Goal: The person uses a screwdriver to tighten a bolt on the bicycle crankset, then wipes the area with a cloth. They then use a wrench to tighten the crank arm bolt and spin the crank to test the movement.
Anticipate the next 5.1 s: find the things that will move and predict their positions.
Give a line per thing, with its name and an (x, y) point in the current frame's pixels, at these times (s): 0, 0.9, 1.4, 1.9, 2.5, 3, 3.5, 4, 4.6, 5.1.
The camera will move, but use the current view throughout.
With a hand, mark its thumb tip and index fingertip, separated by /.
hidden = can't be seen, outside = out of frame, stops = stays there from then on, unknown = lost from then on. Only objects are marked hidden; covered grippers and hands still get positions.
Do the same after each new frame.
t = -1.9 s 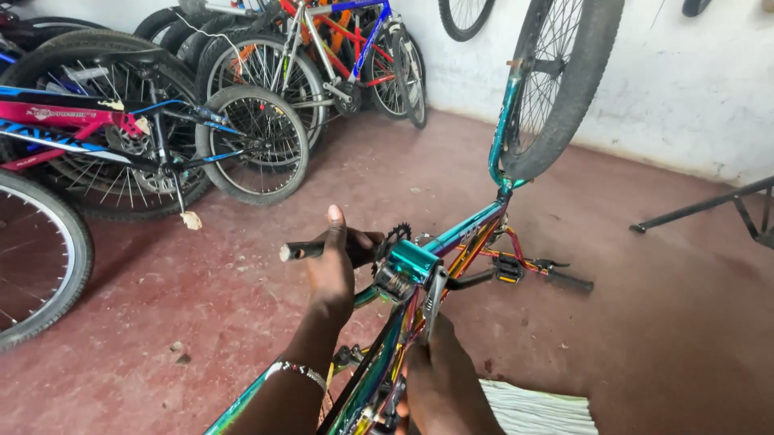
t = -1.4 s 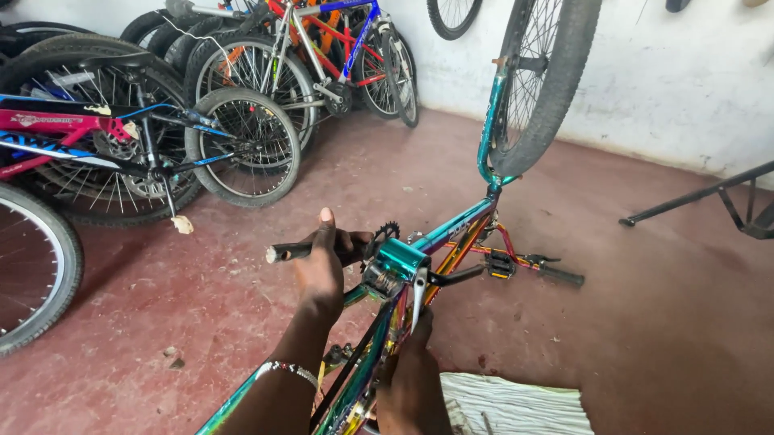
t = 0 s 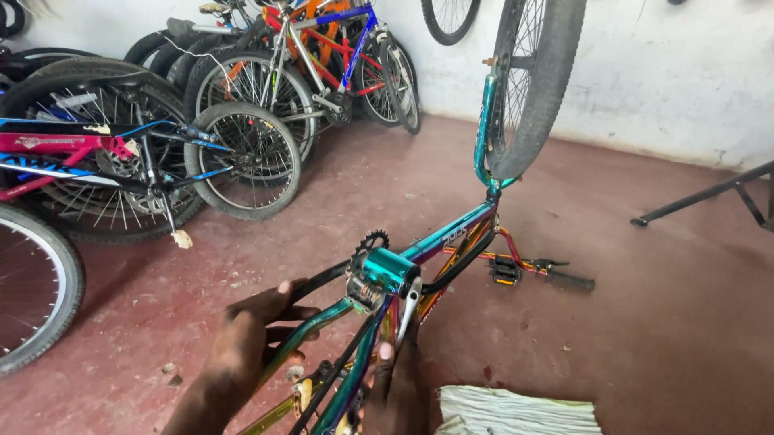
adjustable wrench with black handle: (403, 326) (396, 328) (403, 329) (406, 312) (408, 300) (405, 303) (424, 374) (479, 366) (459, 350) (496, 384)
left hand: (282, 286)/(305, 287) (297, 290)/(310, 310) (293, 291)/(309, 310) (294, 290)/(309, 308) (295, 289)/(309, 309) (296, 282)/(303, 330) (294, 291)/(307, 335) (306, 284)/(307, 324) (308, 287)/(311, 329) (313, 284)/(314, 325)
right hand: (390, 352)/(412, 318) (390, 337)/(405, 305) (400, 347)/(425, 302) (413, 323)/(406, 308) (412, 308)/(386, 318) (414, 304)/(386, 322) (424, 364)/(408, 369) (452, 320)/(452, 317) (440, 304)/(431, 315) (470, 324)/(474, 363)

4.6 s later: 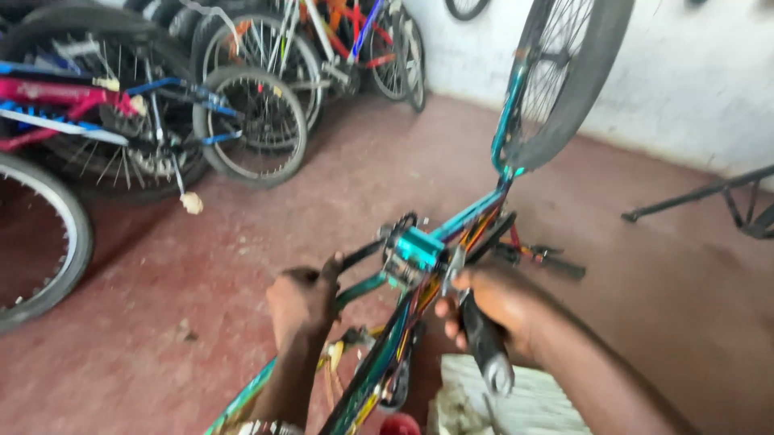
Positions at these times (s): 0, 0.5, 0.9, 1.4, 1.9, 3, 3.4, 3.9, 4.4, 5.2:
adjustable wrench with black handle: (475, 324) (507, 355) (519, 373) (514, 361) (500, 355) (453, 338) (409, 347) (430, 296) (447, 334) (483, 365)
left hand: (335, 255)/(335, 295) (338, 253)/(337, 292) (337, 254)/(335, 291) (335, 253)/(333, 295) (333, 253)/(334, 295) (311, 265)/(335, 301) (308, 267)/(333, 304) (305, 266)/(327, 308) (326, 244)/(332, 286) (326, 279)/(326, 283)
right hand: (461, 280)/(450, 290) (487, 301)/(487, 336) (510, 360)/(519, 412) (502, 338)/(504, 398) (490, 332)/(491, 378) (448, 300)/(442, 309) (422, 303)/(412, 309) (410, 326)/(423, 309) (446, 347)/(443, 347) (482, 356)/(474, 366)

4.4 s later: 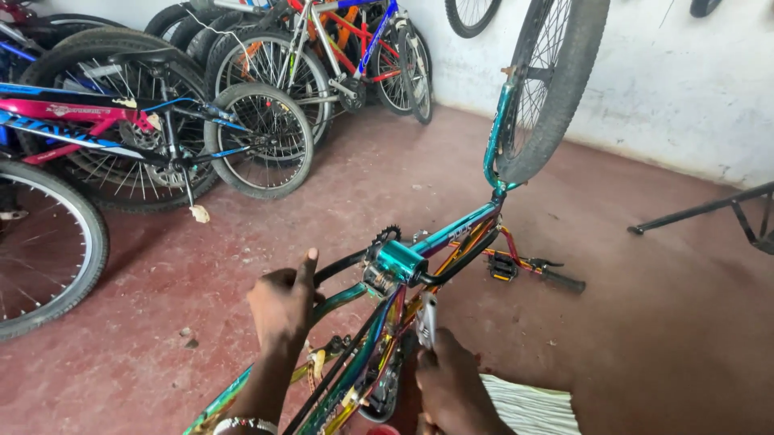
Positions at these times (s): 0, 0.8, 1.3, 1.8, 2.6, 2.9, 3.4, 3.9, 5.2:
adjustable wrench with black handle: (427, 344) (460, 375) hidden hidden hidden hidden hidden hidden outside
black crank with chainring: (398, 261) (395, 262) (405, 262) (405, 262) (403, 256) (392, 253) (401, 256) (388, 251) (391, 245)
iridescent BMX bicycle: (441, 250) (444, 254) (452, 255) (452, 255) (455, 254) (455, 250) (454, 252) (454, 255) (460, 264)
left hand: (309, 254)/(316, 295) (312, 288)/(313, 292) (402, 298)/(356, 259) (351, 379)/(307, 315) (345, 378)/(301, 418) (349, 389)/(316, 401) (350, 390)/(302, 407) (343, 387)/(305, 411) (344, 385)/(316, 408)
right hand: (425, 357)/(423, 357) (458, 366)/(451, 376) unknown

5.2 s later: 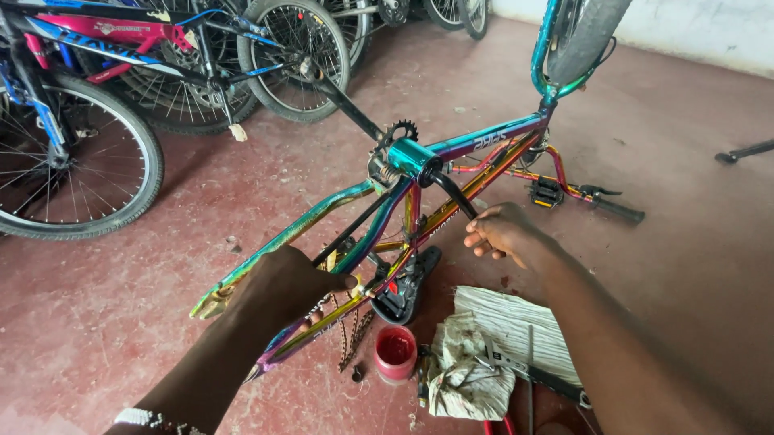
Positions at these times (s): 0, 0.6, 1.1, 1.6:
right hand: (476, 226)/(471, 231) (480, 196)/(475, 219) (488, 141)/(494, 156) (485, 141)/(491, 158)

